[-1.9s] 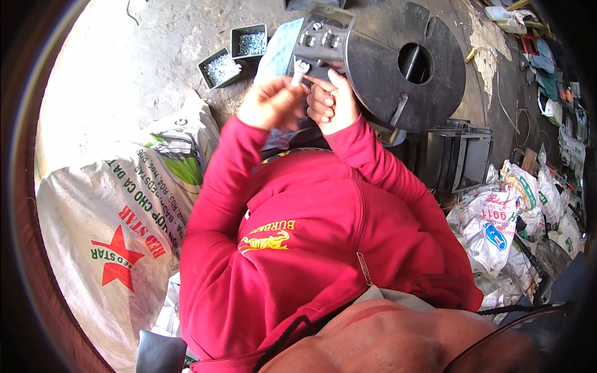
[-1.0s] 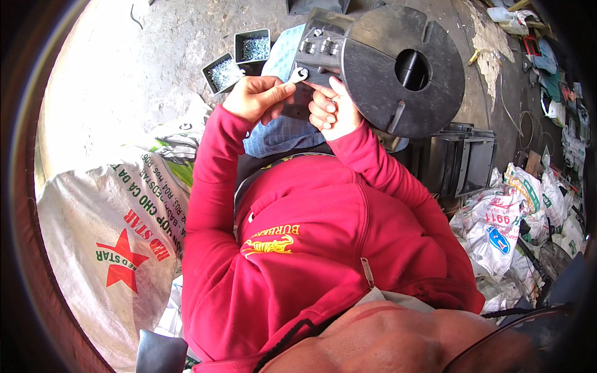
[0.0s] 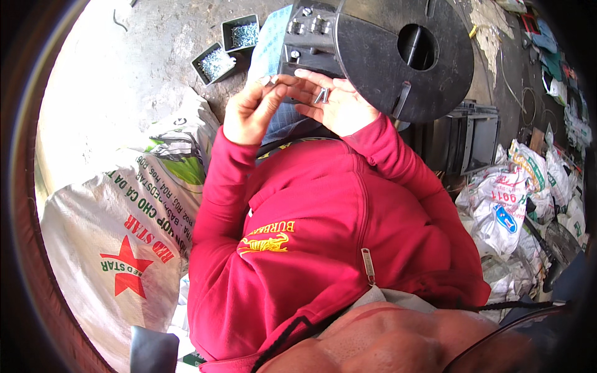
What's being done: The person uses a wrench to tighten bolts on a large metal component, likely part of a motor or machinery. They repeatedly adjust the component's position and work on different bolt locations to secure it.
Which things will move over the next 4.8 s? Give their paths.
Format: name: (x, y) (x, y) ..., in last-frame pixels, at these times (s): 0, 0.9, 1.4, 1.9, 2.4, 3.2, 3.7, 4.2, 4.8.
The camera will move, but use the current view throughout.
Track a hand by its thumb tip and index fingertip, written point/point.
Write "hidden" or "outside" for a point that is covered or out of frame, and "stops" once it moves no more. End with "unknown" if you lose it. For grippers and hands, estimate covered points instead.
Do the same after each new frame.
black metal stand with round slotted plate: (378, 54) (361, 48) (379, 59) (365, 58) (390, 48) (413, 66) (413, 66) (413, 66) (395, 51)
silver combination wrench: (271, 82) (105, 197) (227, 65) (258, 78) (342, 125) (348, 114) (365, 130) (377, 123) (328, 76)
small silver bolt: (318, 96) (362, 108) (386, 128) hidden hidden hidden hidden hidden hidden
small silver bolt: (326, 95) (355, 116) hidden hidden hidden hidden hidden hidden hidden
left hand: (285, 90)/(295, 88) (195, 169)/(183, 179) (225, 70)/(219, 72) (206, 61)/(204, 63) (347, 130)/(355, 123) (358, 125)/(366, 114) (361, 133)/(379, 123) (386, 123)/(398, 111) (342, 87)/(341, 78)
right hand: (340, 74)/(301, 73) (359, 113)/(338, 85) (389, 120)/(374, 104) (390, 119)/(380, 111) (368, 112)/(354, 99) (375, 120)/(360, 114) (381, 112)/(371, 109) (401, 113)/(390, 104) (395, 97)/(435, 50)

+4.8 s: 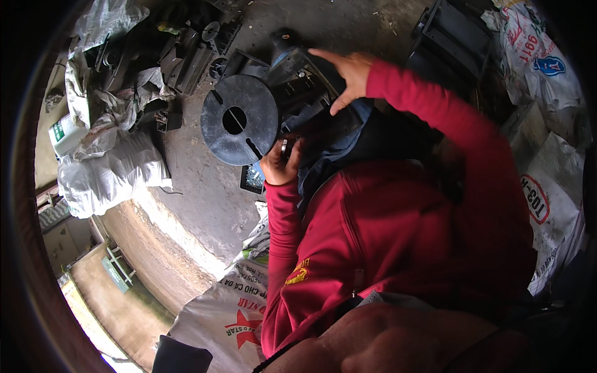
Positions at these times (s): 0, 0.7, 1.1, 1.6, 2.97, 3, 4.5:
black metal stand with round slotted plate: (272, 108) (274, 113) (274, 114) (267, 117) (270, 119) (270, 119) (264, 122)
silver combination wrench: (285, 147) (287, 150) (290, 152) (329, 150) (329, 177) (332, 180) (297, 163)
small silver bolt: hidden hidden hidden (358, 122) (335, 119) (334, 116) (324, 99)
left hand: (300, 143)/(293, 139) (300, 142)/(291, 141) (306, 146)/(303, 142) (344, 144)/(342, 135) (336, 181)/(339, 172) (337, 184)/(340, 176) (320, 163)/(320, 158)
right hand: (334, 109)/(311, 51) (332, 108)/(294, 64) (329, 105)/(294, 61) (355, 96)/(326, 105) (340, 120)/(336, 122) (338, 116)/(335, 119) (331, 95)/(327, 107)

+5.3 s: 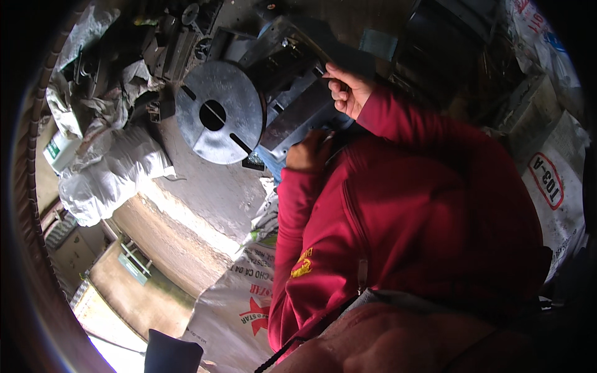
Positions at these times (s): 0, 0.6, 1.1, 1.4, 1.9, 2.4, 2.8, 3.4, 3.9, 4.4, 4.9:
black metal stand with round slotted plate: (257, 95) (251, 88) (246, 91) (245, 90) (246, 90) (247, 88) (248, 89) (252, 95) (258, 93) stops
silver combination wrench: (326, 138) (306, 108) (297, 109) (296, 108) (292, 111) (292, 107) (297, 105) (277, 123) (306, 97) (312, 91) (324, 88)
left hand: (330, 138)/(323, 131) (309, 86)/(311, 77) (313, 80)/(317, 70) (312, 82)/(318, 67) (308, 81)/(303, 68) (313, 83)/(306, 67) (315, 83)/(313, 65) (303, 115)/(303, 104) (305, 128)/(296, 104) (306, 119)/(301, 93) (325, 91)/(316, 80)
right hand: (330, 64)/(325, 76) (328, 64)/(325, 77) (324, 66)/(321, 81) (323, 72)/(319, 78) (316, 73)/(321, 83) (318, 71)/(321, 84) (322, 71)/(325, 84) (320, 70)/(328, 79) (325, 69)/(330, 76) stops

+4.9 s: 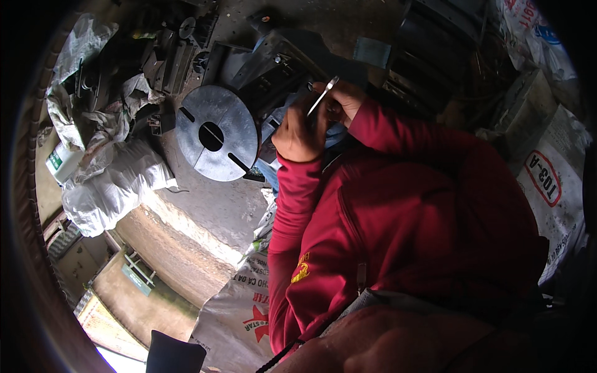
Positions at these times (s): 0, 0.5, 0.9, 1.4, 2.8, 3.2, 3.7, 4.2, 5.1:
silver combination wrench: (316, 104) (310, 91) (291, 111) (296, 108) (301, 105) (299, 105) (298, 108) (317, 86) (308, 89)
left hand: (317, 106)/(307, 96) (308, 99)/(295, 86) (293, 129)/(287, 105) (293, 129)/(282, 108) (296, 129)/(293, 105) (295, 130)/(296, 106) (298, 123)/(291, 106) (312, 92)/(304, 83) (307, 101)/(296, 88)

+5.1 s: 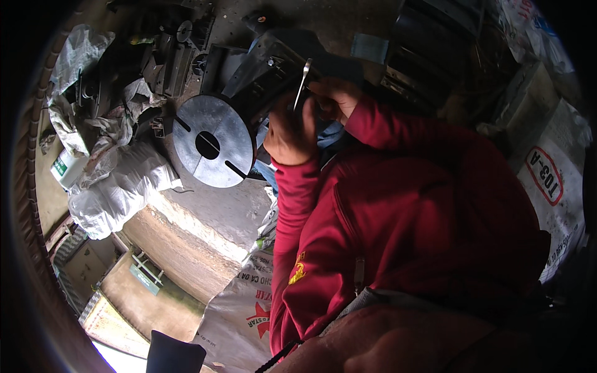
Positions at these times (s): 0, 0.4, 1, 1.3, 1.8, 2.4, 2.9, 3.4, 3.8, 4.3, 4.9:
black metal stand with round slotted plate: (248, 116) (248, 118) (249, 118) (249, 116) (252, 109) (252, 108) (253, 103) (252, 108) stops
silver combination wrench: (300, 91) (296, 104) (293, 107) (291, 106) (312, 81) (322, 77) (324, 75) (323, 75) (320, 72) (314, 83) (316, 82)
left hand: (300, 103)/(288, 91) (294, 130)/(288, 104) (289, 129)/(286, 104) (292, 128)/(285, 106) (315, 88)/(304, 86) (313, 88)/(304, 85) (314, 89)/(307, 84) (313, 86)/(304, 83) (313, 84)/(303, 87) (313, 90)/(303, 86) (313, 91)/(303, 89)
right hand: (313, 84)/(318, 93) (310, 85)/(317, 94) (313, 85)/(316, 92) (314, 84)/(314, 90) (324, 78)/(316, 83) (324, 75)/(325, 80) (331, 67)/(329, 71) (326, 70)/(325, 76) (323, 72)/(323, 82) stops

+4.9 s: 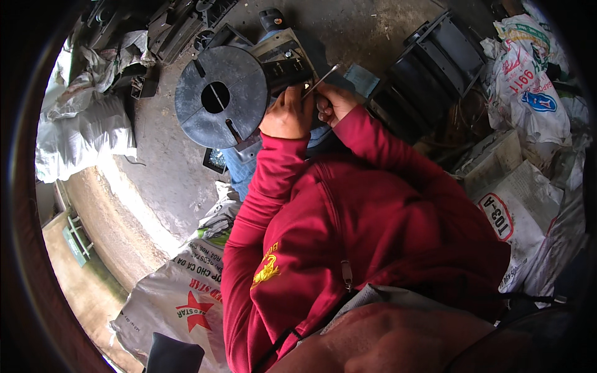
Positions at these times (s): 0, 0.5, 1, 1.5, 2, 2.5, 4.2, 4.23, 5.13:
silver combination wrench: (315, 86) (300, 97) (299, 95) (294, 98) (295, 97) (294, 96) (289, 162) (281, 160) (250, 118)
left hand: (309, 93)/(302, 88) (286, 123)/(289, 100) (283, 120)/(293, 99) (278, 118)/(289, 98) (281, 115)/(288, 97) (279, 115)/(288, 97) (286, 155)/(280, 145) (281, 155)/(274, 145) (257, 122)/(250, 111)
right hand: (320, 81)/(316, 92) (318, 80)/(316, 91) (318, 82)/(315, 93) (321, 79)/(310, 92) (320, 79)/(310, 92) (313, 80)/(313, 94) (290, 122)/(276, 126) (290, 120)/(278, 124) (267, 114)/(266, 107)

